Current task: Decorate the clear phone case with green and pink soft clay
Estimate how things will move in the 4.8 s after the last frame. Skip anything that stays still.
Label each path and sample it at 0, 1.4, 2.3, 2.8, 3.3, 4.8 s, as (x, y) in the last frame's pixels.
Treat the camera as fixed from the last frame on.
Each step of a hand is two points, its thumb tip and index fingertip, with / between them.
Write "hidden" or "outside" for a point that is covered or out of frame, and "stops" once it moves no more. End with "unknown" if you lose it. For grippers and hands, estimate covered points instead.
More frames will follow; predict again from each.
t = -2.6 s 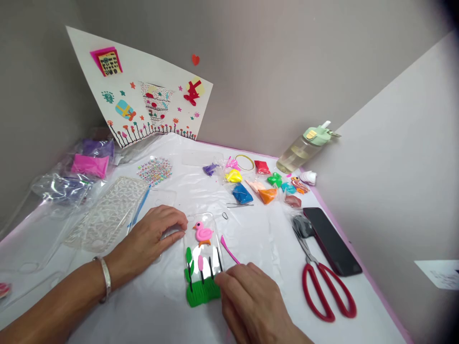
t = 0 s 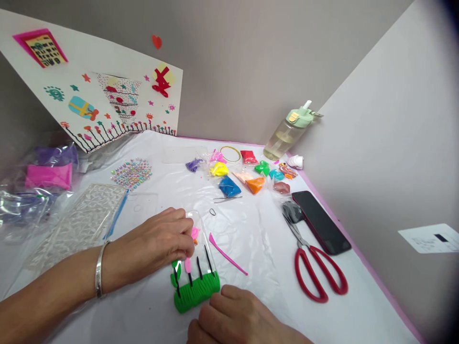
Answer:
pink plastic sculpting tool: (227, 256) (224, 256) (243, 243) (227, 262) (209, 284) (209, 282)
left hand: (189, 249)/(183, 263) (177, 218)/(174, 219) (180, 218)/(176, 220) stops
right hand: (190, 334)/outside (237, 259)/(232, 267) (240, 240)/(230, 239) unknown

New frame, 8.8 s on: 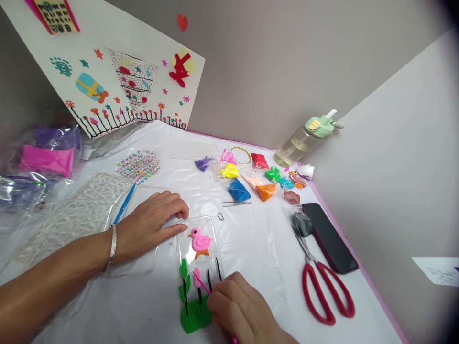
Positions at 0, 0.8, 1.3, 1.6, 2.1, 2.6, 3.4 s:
right hand: (221, 304)/(205, 312) (223, 319)/(207, 315) (218, 320)/(204, 316) (220, 322)/(207, 323) (224, 315)/(211, 317) (216, 300)/(205, 308) (212, 301)/(200, 309)

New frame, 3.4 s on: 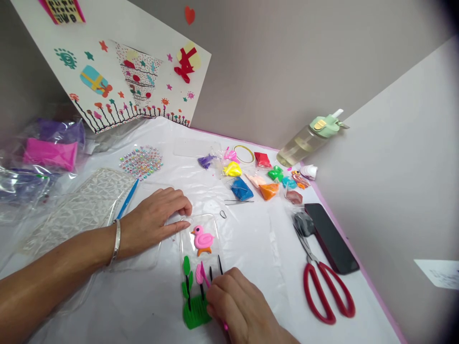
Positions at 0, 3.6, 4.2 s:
pink plastic sculpting tool: (214, 297) (209, 306) (274, 245)
left hand: (191, 221)/(185, 219) (191, 222)/(185, 219) (172, 182)/(175, 196)
right hand: (215, 298)/(203, 305) (217, 311)/(213, 330) (281, 255)/(269, 253)

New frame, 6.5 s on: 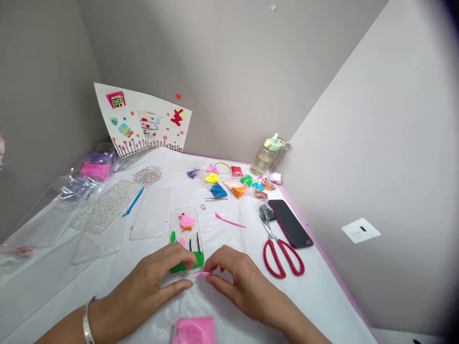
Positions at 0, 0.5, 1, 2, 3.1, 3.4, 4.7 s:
small lump of pink clay: (205, 274) (198, 279) (203, 293) (201, 287) (204, 289) (205, 289) (207, 286)
left hand: (188, 278)/(194, 272) (191, 276)/(195, 281) (185, 273)/(187, 283) (190, 272)/(199, 277) (184, 251)/(196, 245) (186, 254)/(189, 255) (178, 243)/(172, 249)
right hand: (207, 278)/(202, 277) (196, 281)/(194, 282) (192, 296)/(196, 290) (194, 290)/(198, 280) (196, 281)/(193, 281) (197, 280)/(195, 279) (199, 278)/(198, 277)

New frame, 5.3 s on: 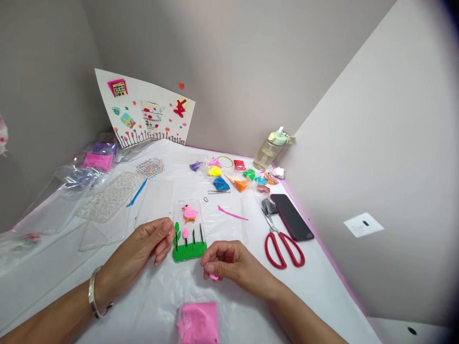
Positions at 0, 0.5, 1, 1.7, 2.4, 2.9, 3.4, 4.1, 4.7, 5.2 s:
small lump of pink clay: (213, 276) (204, 276) (209, 278) (212, 291) stops
tiny bit of pink clay: (174, 227) (177, 230) (184, 240) (192, 253) (198, 259) (199, 260) (199, 259) (198, 257) (199, 257) (195, 252)
left hand: (177, 220)/(170, 246) (181, 226)/(172, 245) (187, 237)/(184, 244) (195, 251)/(192, 255) (200, 259)/(197, 266) (200, 259)/(199, 264) (199, 258)/(198, 259) (199, 259)/(198, 258) (199, 255)/(197, 263) (196, 249)/(193, 257)
right hand: (204, 268)/(202, 269) (198, 280)/(198, 282) (199, 291)/(195, 287) (201, 275)/(199, 277) (198, 270)/(200, 269) (199, 263)/(200, 267) (201, 261)/(200, 267) (201, 258)/(201, 263) (199, 259)/(200, 264) (203, 253)/(199, 255)

